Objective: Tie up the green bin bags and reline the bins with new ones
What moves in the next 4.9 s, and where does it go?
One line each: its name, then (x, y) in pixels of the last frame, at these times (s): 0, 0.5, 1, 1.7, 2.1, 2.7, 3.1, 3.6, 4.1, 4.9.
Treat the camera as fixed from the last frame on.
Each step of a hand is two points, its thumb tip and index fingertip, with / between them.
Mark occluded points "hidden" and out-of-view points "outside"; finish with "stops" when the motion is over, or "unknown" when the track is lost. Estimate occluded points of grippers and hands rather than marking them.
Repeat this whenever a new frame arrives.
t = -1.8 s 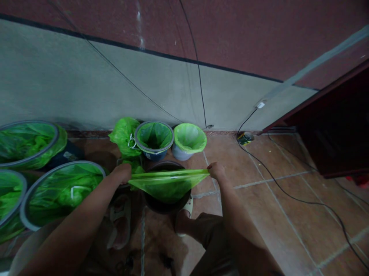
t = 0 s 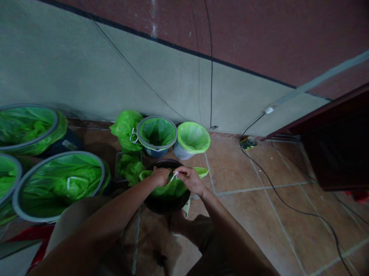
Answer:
filled green drawstring bin bag: (170, 187) (170, 186) (172, 186) (168, 189) (169, 186) (170, 186) (169, 187) (171, 185) (177, 183) (170, 183)
left hand: (172, 181)/(171, 175) (165, 176)/(166, 176) (166, 182)/(167, 183) (167, 176)/(171, 178) (167, 174)/(167, 176) (173, 172)/(173, 170) (171, 169)/(172, 170) (169, 173)/(170, 174) (179, 173)/(184, 167) (174, 160)/(174, 166)
right hand: (176, 174)/(173, 175) (183, 179)/(180, 180) (180, 180)/(177, 176) (175, 176)/(172, 175) (175, 173)/(173, 173) (177, 170)/(173, 169) (175, 171)/(172, 168) (184, 162)/(181, 162) (190, 149)/(190, 151) (178, 172)/(179, 163)

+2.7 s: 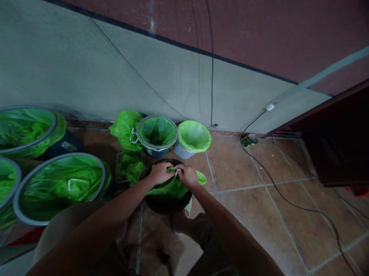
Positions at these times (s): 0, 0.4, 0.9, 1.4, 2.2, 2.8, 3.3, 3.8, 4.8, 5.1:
filled green drawstring bin bag: (171, 186) (171, 187) (173, 185) (179, 183) (172, 183) (169, 184) (169, 179) (167, 185) (170, 187) (172, 187)
left hand: (174, 172)/(174, 170) (172, 169)/(174, 170) (171, 173)/(172, 174) (181, 174)/(186, 167) (175, 160)/(176, 166) (168, 149)/(163, 151) (150, 134)/(150, 140) (173, 147)/(177, 147) (176, 169)/(174, 174) (181, 178)/(177, 182)
right hand: (179, 170)/(174, 169) (177, 171)/(174, 168) (185, 162)/(182, 162) (192, 148)/(192, 151) (179, 172)/(180, 163) (172, 164)/(173, 170) (188, 155)/(186, 161) (167, 167)/(163, 169) (176, 161)/(170, 161) (179, 158)/(176, 156)

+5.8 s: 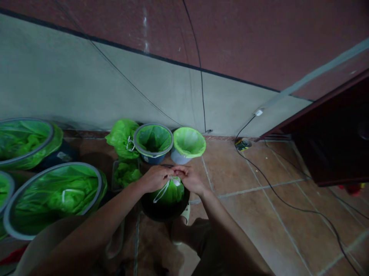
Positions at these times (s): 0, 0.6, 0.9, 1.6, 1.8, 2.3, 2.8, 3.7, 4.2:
left hand: (171, 178)/(174, 182) (169, 173)/(173, 173) (169, 173)/(172, 174) (168, 170)/(168, 174) (161, 170)/(159, 176) (175, 167)/(172, 173) (177, 174)/(176, 180) (171, 176)/(171, 176) (169, 173)/(174, 172)
right hand: (174, 173)/(172, 173) (172, 173)/(172, 172) (176, 169)/(174, 170) (202, 157)/(200, 156) (199, 160)/(202, 164) (196, 163)/(190, 161) (196, 156)/(195, 155) (174, 174)/(173, 175) (168, 172)/(168, 173)

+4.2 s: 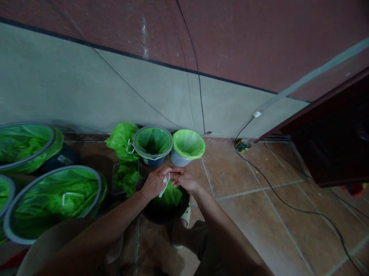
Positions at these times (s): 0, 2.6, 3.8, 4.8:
filled green drawstring bin bag: (170, 194) (162, 208) (90, 151) (81, 157)
left hand: (169, 175)/(173, 174) (169, 174)/(171, 166) (87, 153)/(85, 152) (79, 207)/(74, 201)
right hand: (167, 174)/(168, 175) (168, 184)/(173, 168) (104, 152)/(102, 150) (106, 195)/(101, 197)

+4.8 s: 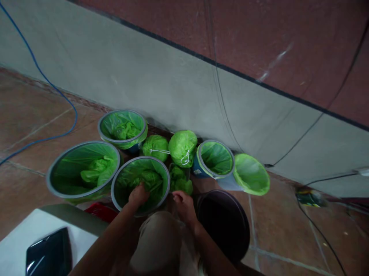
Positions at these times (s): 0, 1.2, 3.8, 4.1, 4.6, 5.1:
empty green bin bag: (144, 181) (246, 186) outside outside (251, 251) outside
left hand: (148, 192)/(143, 183) (208, 192)/(208, 180) (133, 248)/(126, 267) unknown
right hand: (177, 196)/(172, 194) (344, 174)/(320, 160) outside outside outside outside

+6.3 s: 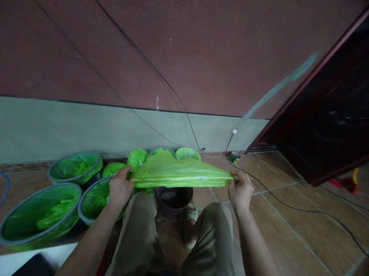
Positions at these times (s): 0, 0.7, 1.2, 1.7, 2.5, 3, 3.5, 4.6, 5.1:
empty green bin bag: (176, 172) (168, 163) (172, 180) (178, 189) (179, 182) (181, 140) (157, 177) (134, 228) (135, 229)
left hand: (132, 177)/(132, 167) (153, 179)/(158, 166) (152, 175)/(153, 162) (161, 180)/(161, 182) (133, 176)/(134, 168) (115, 146)/(114, 131) unknown
right hand: (234, 181)/(229, 175) (166, 187)/(166, 176) (197, 170)/(194, 166) (206, 166)/(203, 163) (231, 177)/(228, 173) (272, 166)/(269, 151) (206, 207)/(198, 202) (156, 201)/(155, 198) (169, 196)/(167, 201)

